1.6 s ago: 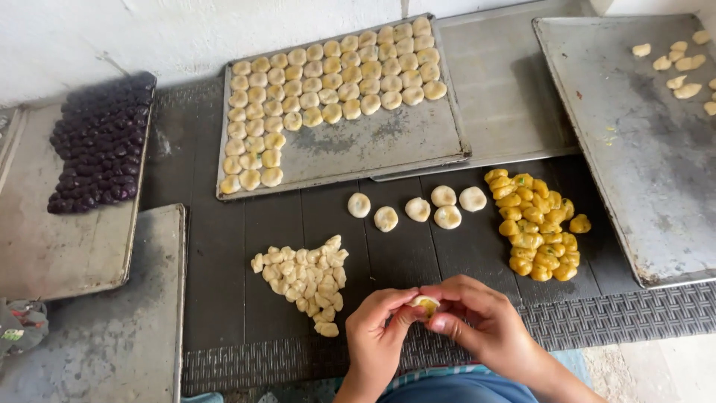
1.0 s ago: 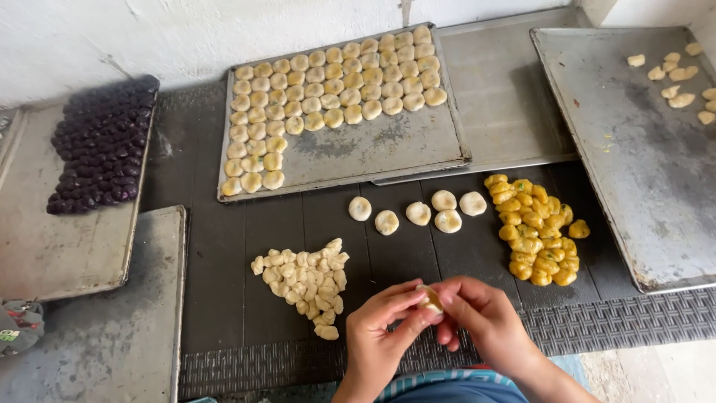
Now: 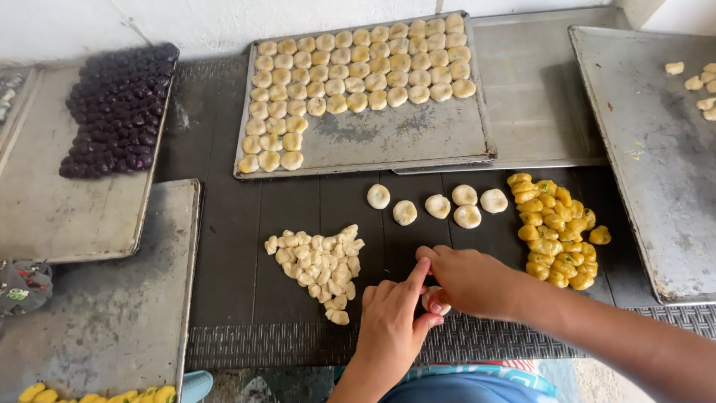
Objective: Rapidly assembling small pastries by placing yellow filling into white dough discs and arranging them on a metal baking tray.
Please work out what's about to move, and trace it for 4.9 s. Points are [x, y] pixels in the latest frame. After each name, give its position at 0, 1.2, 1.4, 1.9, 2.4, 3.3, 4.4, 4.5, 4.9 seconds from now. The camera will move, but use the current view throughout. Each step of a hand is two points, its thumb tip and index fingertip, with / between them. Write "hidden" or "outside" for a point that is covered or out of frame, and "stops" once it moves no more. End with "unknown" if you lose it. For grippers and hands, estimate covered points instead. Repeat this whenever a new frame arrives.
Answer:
filled white dough pastry: [435, 302] [341, 193] stops
white dough pastry: hidden [351, 244] [389, 249] [416, 265] [429, 276] [449, 294] [447, 294] [441, 301] [453, 300]
yellow filling lump: [600, 235] [600, 235] [600, 235] [600, 235] [600, 235] hidden hidden hidden [453, 303]
left hand: [443, 318]/[424, 262] [351, 236]/[348, 215] [391, 255]/[393, 236] [413, 278]/[409, 266] [411, 279]/[426, 262] [452, 337]/[450, 297] [443, 310]/[437, 304] [439, 315]/[432, 307] [440, 300]/[441, 290]
right hand: [427, 300]/[429, 274] [372, 262]/[368, 231] [405, 276]/[403, 238] [430, 263]/[416, 253] [447, 288]/[438, 273] [611, 252]/[591, 208] [460, 304]/[446, 290] [446, 307]/[440, 280] [448, 322]/[439, 285]

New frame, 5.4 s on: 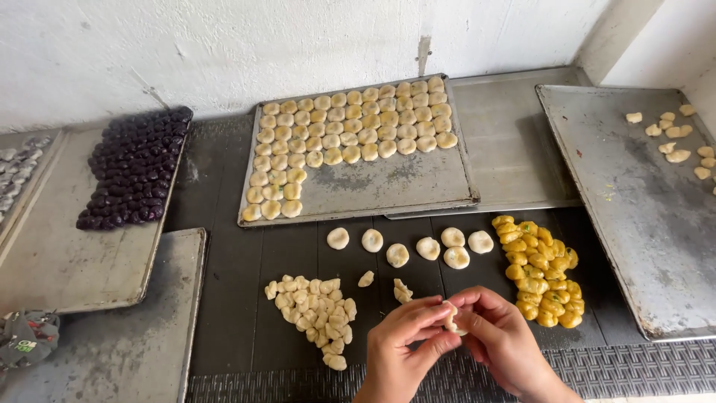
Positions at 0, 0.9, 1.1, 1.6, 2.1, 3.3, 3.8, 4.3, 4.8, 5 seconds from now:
white dough pastry: [452, 319] [444, 335] [442, 334] [446, 340] [394, 324] [314, 240] stops
left hand: [458, 339]/[451, 308] [427, 336]/[439, 323] [418, 329]/[424, 312] [423, 329]/[432, 311] [388, 322]/[387, 304] [449, 379]/[436, 326] [442, 368]/[434, 329] [444, 374]/[437, 335] [452, 378]/[442, 331] [451, 377]/[443, 331]
right hand: [457, 311]/[451, 306] [444, 337]/[440, 325] [431, 337]/[438, 303] [442, 328]/[435, 310] [407, 315]/[402, 280] [440, 368]/[440, 322] [572, 270]/[557, 229] [568, 270]/[564, 258] [582, 263]/[549, 234] [592, 247]/[574, 240]

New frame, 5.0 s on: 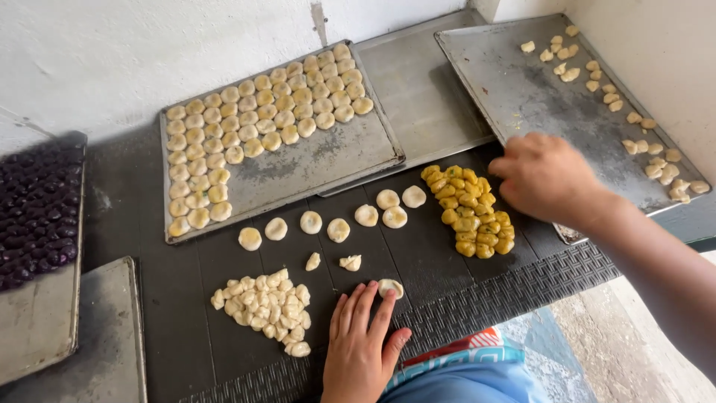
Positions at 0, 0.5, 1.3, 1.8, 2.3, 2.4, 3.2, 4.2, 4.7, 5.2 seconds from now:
white dough pastry: [390, 289] [392, 288] [395, 294] [389, 286] [387, 294] [397, 292] [398, 295] [243, 260] stops
white dough piece: [350, 263] [350, 263] [350, 263] [350, 263] [350, 263] [350, 263] [350, 263] [384, 297] [383, 309] [386, 295]
left hand: [409, 330]/[394, 290] [386, 289]/[382, 280] [387, 303]/[384, 289] [389, 300]/[379, 281] [392, 297]/[376, 291] [393, 300]/[384, 282] [387, 291]/[381, 280] [393, 320]/[383, 300] [366, 313]/[366, 311] [310, 267]/[320, 249]
right hand: [509, 176]/[495, 174] [393, 292]/[390, 276] [403, 308]/[388, 282] [401, 286]/[389, 288] [396, 295]/[387, 280] [395, 291]/[389, 284] [398, 252]/[378, 262] [395, 282]/[380, 284] [396, 311]/[391, 308] [393, 301]/[389, 286]

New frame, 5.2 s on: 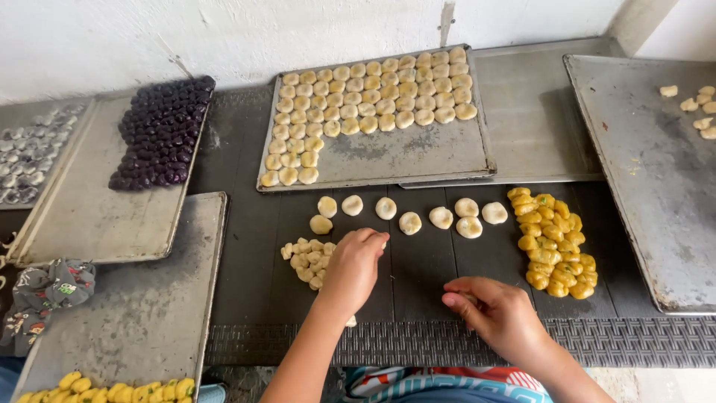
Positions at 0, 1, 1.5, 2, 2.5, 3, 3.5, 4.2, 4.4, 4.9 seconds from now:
white dough piece: [447, 295] [460, 273] [460, 273] [460, 273] [460, 273] [460, 273] [457, 279] [453, 286] [460, 291] [465, 289]
small white dough piece: [381, 242] [445, 302] [463, 291] [487, 282] [515, 271] hidden hidden [420, 250] stops
small white dough lump: hidden hidden hidden hidden [414, 294] [398, 273] [384, 255] stops
left hand: [375, 248]/[388, 235] [447, 315]/[436, 302] [346, 240]/[349, 231] [347, 243]/[353, 242] [434, 300]/[427, 294] [418, 278]/[409, 248] [451, 276]/[463, 267] [465, 334]/[452, 289] [468, 333]/[461, 284] [460, 328]/[456, 290]
right hand: [448, 304]/[447, 290] [440, 308]/[428, 296] [447, 299]/[455, 295] [562, 277]/[538, 257] [519, 278]/[515, 272] [542, 277]/[534, 265] [571, 248]/[577, 234] [457, 319]/[459, 284] [463, 331]/[467, 283] [549, 208]/[547, 192]

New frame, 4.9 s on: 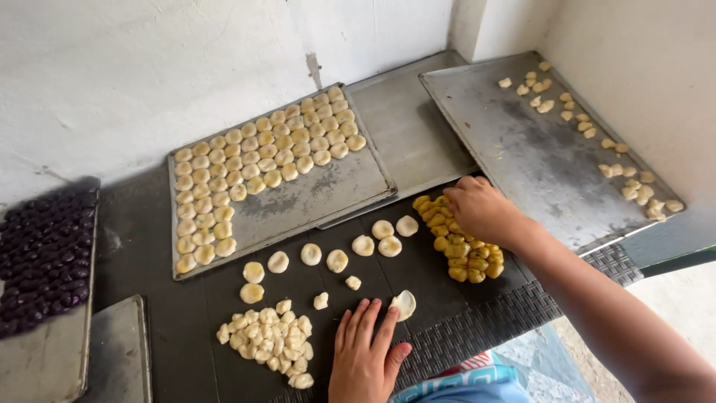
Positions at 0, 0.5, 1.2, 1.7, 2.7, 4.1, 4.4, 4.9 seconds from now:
white dough piece: [404, 305] [404, 305] [406, 310] [395, 304] [396, 317] [358, 229] stops
small white dough piece: [354, 282] [354, 282] [354, 282] [354, 282] [354, 282] hidden [401, 316] [399, 313]
left hand: [410, 344]/[397, 307] [418, 343]/[408, 308] [405, 318]/[401, 302] [394, 329]/[383, 296] [388, 317]/[387, 304] [378, 319]/[373, 293] [414, 357]/[393, 306] [411, 352]/[397, 308]
right hand: [451, 204]/[446, 189] [461, 197]/[452, 181] [411, 312]/[401, 297] [407, 306]/[397, 295] [403, 311]/[399, 301] [386, 303]/[384, 295] [408, 357]/[397, 313] [442, 199]/[455, 197]

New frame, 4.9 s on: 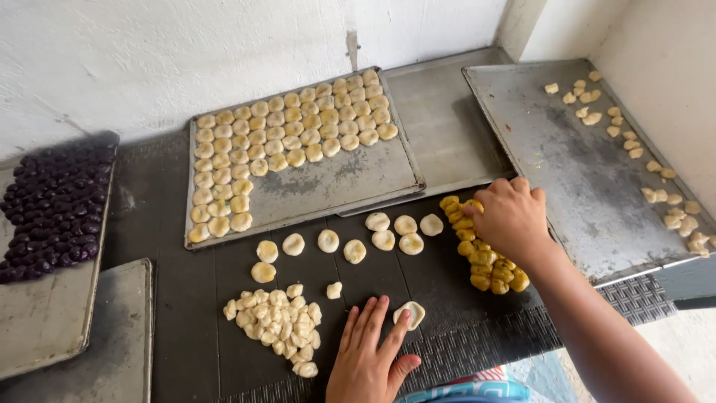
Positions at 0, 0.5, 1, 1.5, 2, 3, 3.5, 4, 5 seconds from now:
small white dough piece: [409, 315] [409, 315] [409, 315] [414, 313] [407, 325] [403, 313] [408, 325] [403, 327] [372, 262]
small white dough lump: [333, 290] [333, 290] [333, 290] [333, 290] [333, 290] [333, 290] [333, 290] [352, 301] [394, 324]
left hand: [420, 358]/[409, 311] [427, 357]/[420, 313] [429, 362]/[421, 315] [403, 317]/[403, 318] [405, 328]/[402, 315] [402, 329]/[402, 320] [411, 336]/[391, 324] [341, 292]/[343, 281] [411, 372]/[391, 320]
right hand: [468, 204]/[481, 203] [471, 210]/[468, 197] [468, 224]/[468, 214] [411, 327]/[414, 313] [413, 325]/[407, 313] [419, 315]/[401, 299] [397, 324]/[397, 297] [402, 330]/[400, 317] [420, 308]/[409, 287]

